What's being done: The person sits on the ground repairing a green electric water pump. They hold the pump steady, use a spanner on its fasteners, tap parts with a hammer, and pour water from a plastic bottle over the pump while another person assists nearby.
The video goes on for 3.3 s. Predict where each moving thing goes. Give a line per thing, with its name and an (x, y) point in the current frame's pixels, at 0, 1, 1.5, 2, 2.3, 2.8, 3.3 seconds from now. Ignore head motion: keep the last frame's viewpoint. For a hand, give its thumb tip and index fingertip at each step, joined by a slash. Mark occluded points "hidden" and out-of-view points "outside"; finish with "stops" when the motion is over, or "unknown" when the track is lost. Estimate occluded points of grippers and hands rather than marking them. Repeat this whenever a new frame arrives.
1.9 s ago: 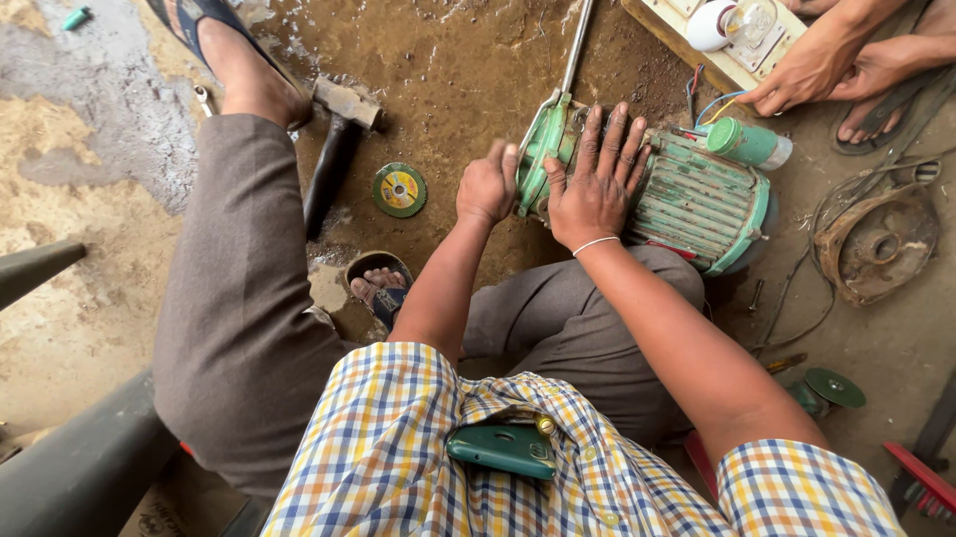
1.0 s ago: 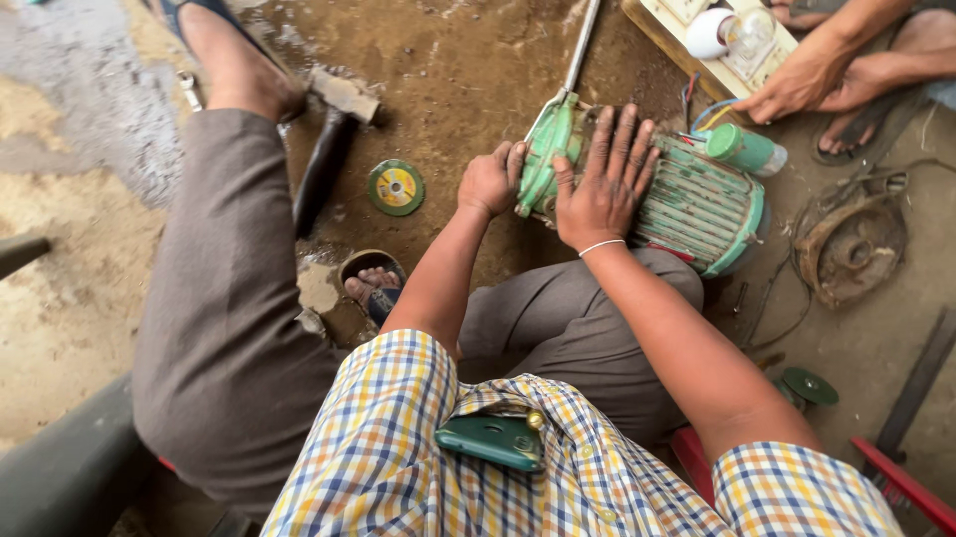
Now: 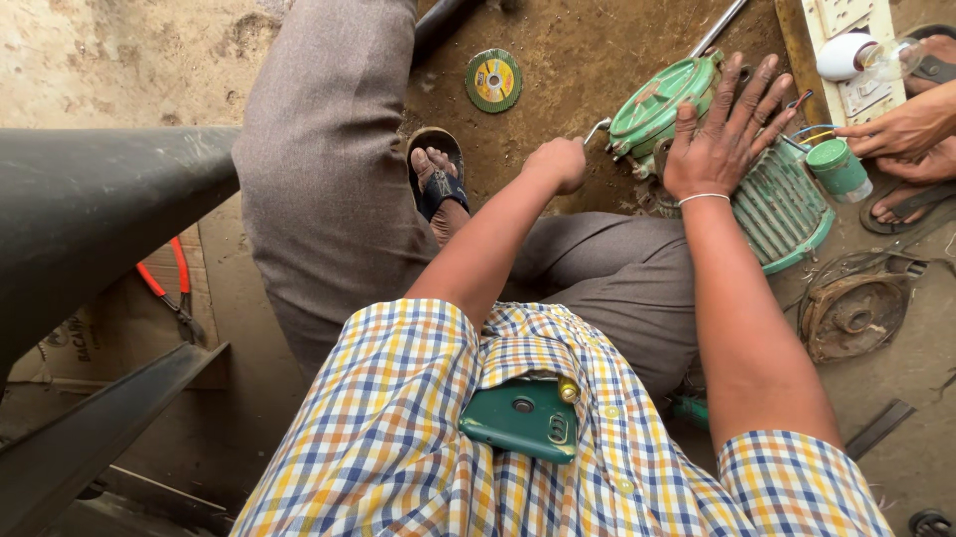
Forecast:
silver ring spanner: (584, 143) (578, 147) (574, 150) (569, 154) (572, 151) (575, 153) (555, 139)
left hand: (576, 157)/(578, 148) (564, 162)/(580, 138) (557, 168)/(565, 151) (549, 173)/(570, 142) (547, 174)/(577, 138) (546, 176)/(579, 138) (543, 144)/(548, 142)
right hand: (685, 89)/(746, 39) (680, 92)/(746, 50) (675, 93)/(739, 54) (670, 102)/(732, 67) (667, 111)/(728, 77) (668, 119)/(726, 86) (676, 93)/(740, 52)

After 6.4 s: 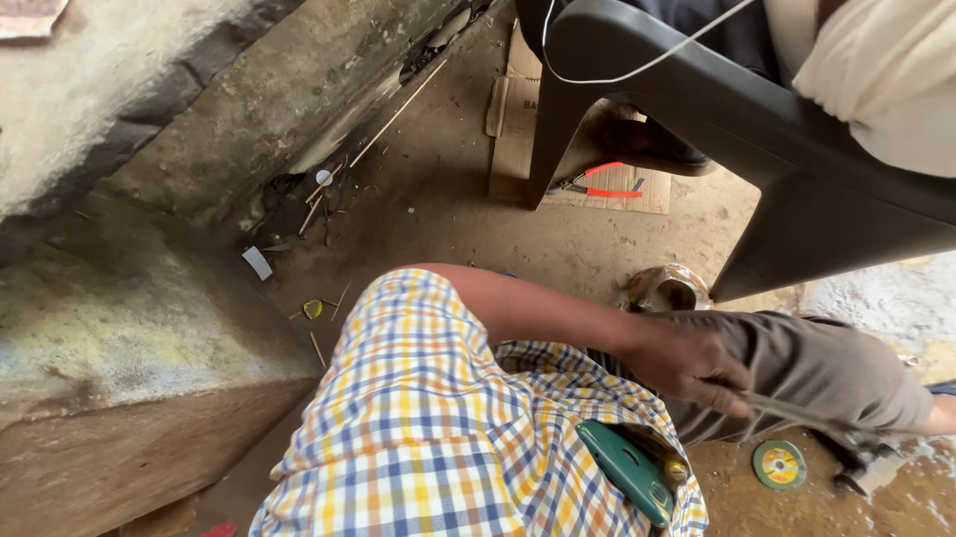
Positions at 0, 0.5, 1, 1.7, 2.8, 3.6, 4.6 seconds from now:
silver ring spanner: (784, 410) (744, 417) (737, 437) (714, 511) (714, 498) outside outside
left hand: (740, 417)/(730, 411) (719, 427)/(709, 413) (717, 445)/(704, 429) (694, 489)/(695, 485) (700, 486)/(699, 470) outside outside

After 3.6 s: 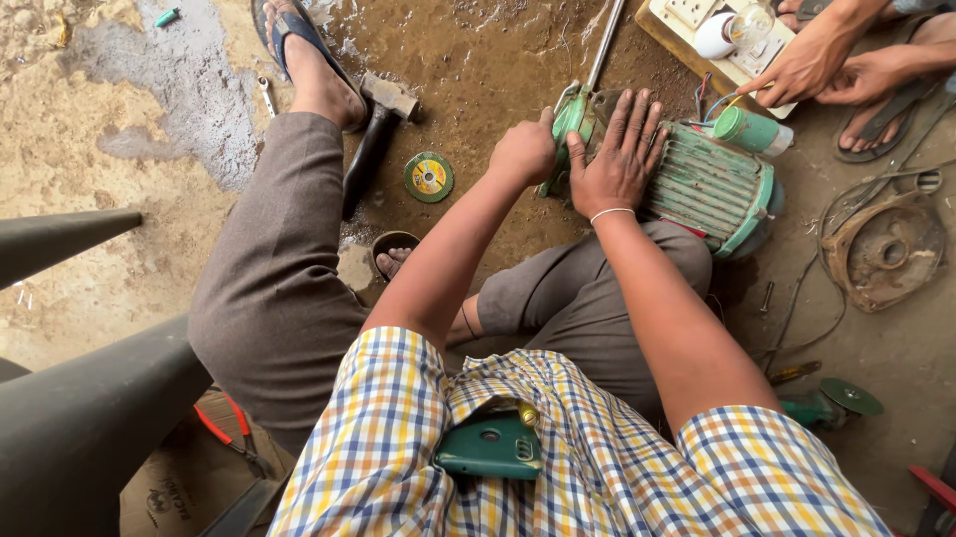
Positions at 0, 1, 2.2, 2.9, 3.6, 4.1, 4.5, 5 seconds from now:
silver ring spanner: (554, 112) (553, 119) (495, 123) (553, 134) (569, 137) (548, 148) (543, 155) (487, 178)
left hand: (552, 138)/(548, 113) (554, 132)/(553, 106) (510, 134)/(502, 133) (550, 155)/(550, 135) (568, 147)/(569, 144) (549, 156)/(551, 149) (538, 169)/(537, 145) (495, 193)/(487, 192)
right hand: (568, 128)/(634, 86) (566, 130)/(627, 88) (596, 118)/(656, 79) (579, 151)/(594, 93) (599, 124)/(662, 78) (582, 133)/(652, 94) (577, 143)/(645, 105) (588, 114)/(680, 89)

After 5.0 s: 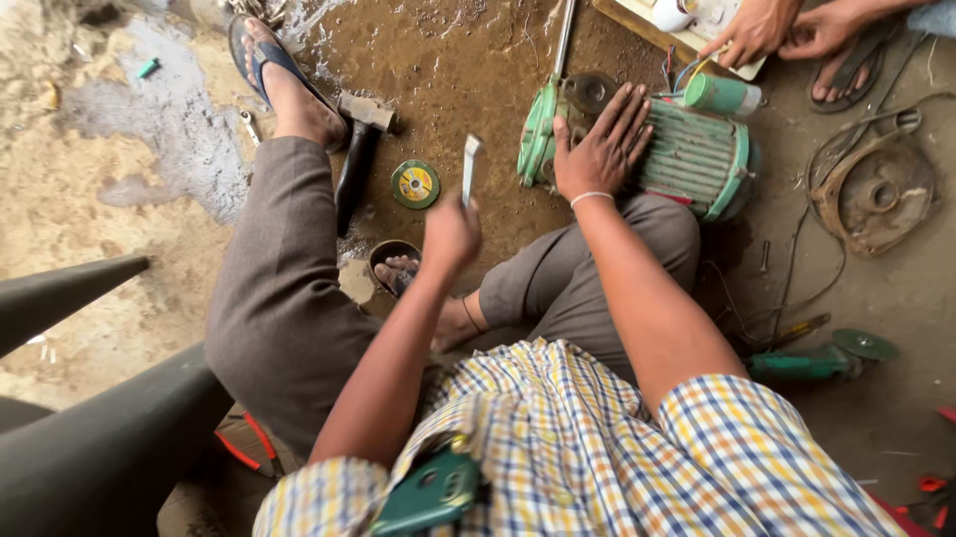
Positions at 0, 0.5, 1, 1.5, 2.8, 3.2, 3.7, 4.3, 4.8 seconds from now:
silver ring spanner: (466, 182) (460, 210) (454, 211) (456, 216) (478, 221) (483, 226) (478, 226) stops
left hand: (475, 195)/(468, 196) (465, 239)/(456, 222) (457, 241)/(448, 221) (459, 244)/(450, 225) (477, 249)/(470, 241) (482, 254)/(475, 244) (476, 251)/(470, 239) (473, 253)/(466, 244) (472, 255)/(465, 247)
right hand: (553, 106)/(638, 70) (787, 102)/(722, 77) (613, 80)/(665, 56) (546, 112)/(601, 64) (562, 99)/(626, 61) (539, 113)/(586, 56) stops

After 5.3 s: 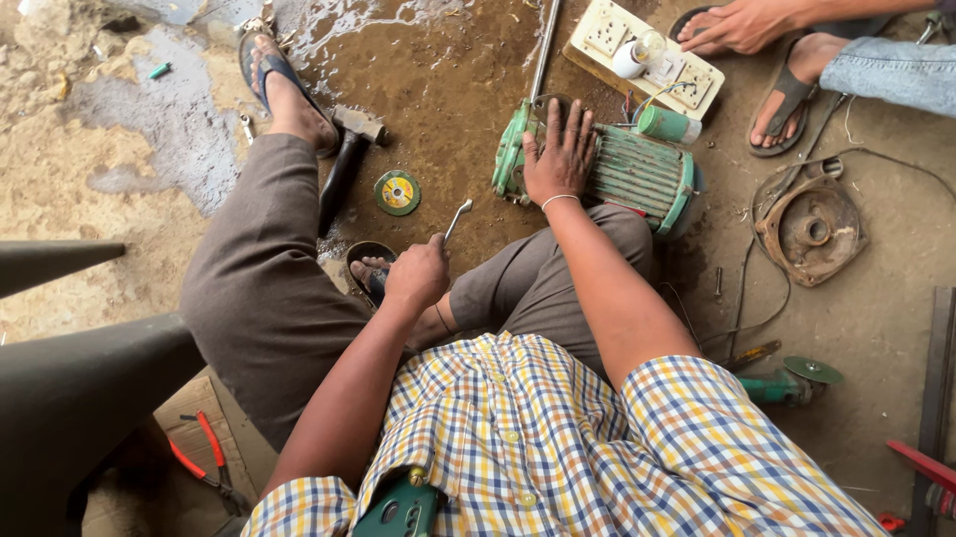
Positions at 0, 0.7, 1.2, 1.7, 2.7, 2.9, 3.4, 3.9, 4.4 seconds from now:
silver ring spanner: (450, 230) (444, 233) (441, 236) (437, 239) (439, 240) (440, 240) (445, 249) stops
left hand: (446, 253)/(440, 249) (443, 254)/(436, 251) (437, 257)/(431, 254) (432, 258)/(427, 256) (432, 254)/(430, 254) (430, 256)/(429, 253) (435, 266)/(432, 265) stops
right hand: (524, 119)/(557, 79) (659, 124)/(590, 103) (617, 123)/(575, 132) (611, 127)/(572, 135) (605, 119)/(565, 129) (603, 119)/(564, 130) (606, 129)/(569, 137) stops

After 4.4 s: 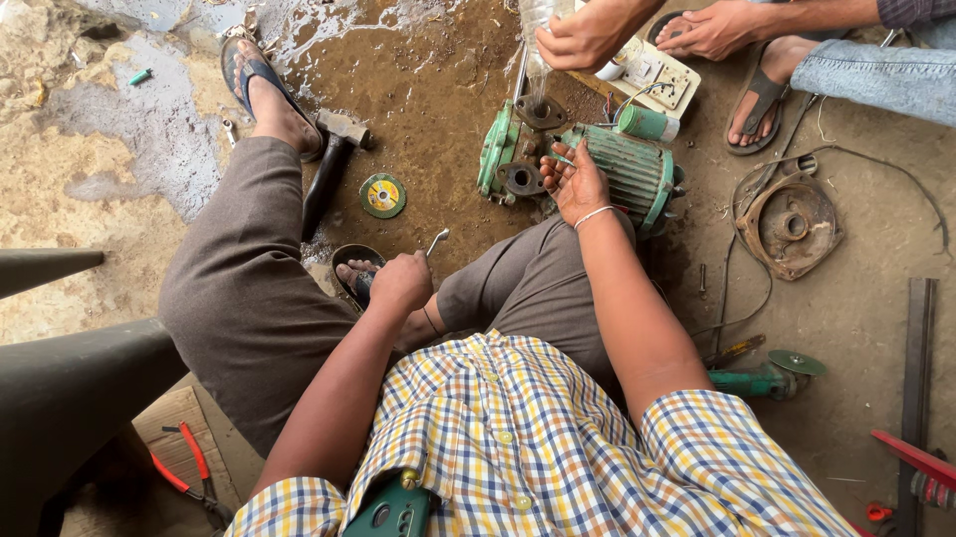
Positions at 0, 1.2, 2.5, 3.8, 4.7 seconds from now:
right hand: (585, 124)/(550, 135) (581, 127)/(548, 137) (580, 128)/(548, 138) (582, 128)/(549, 138) (575, 117)/(583, 114)

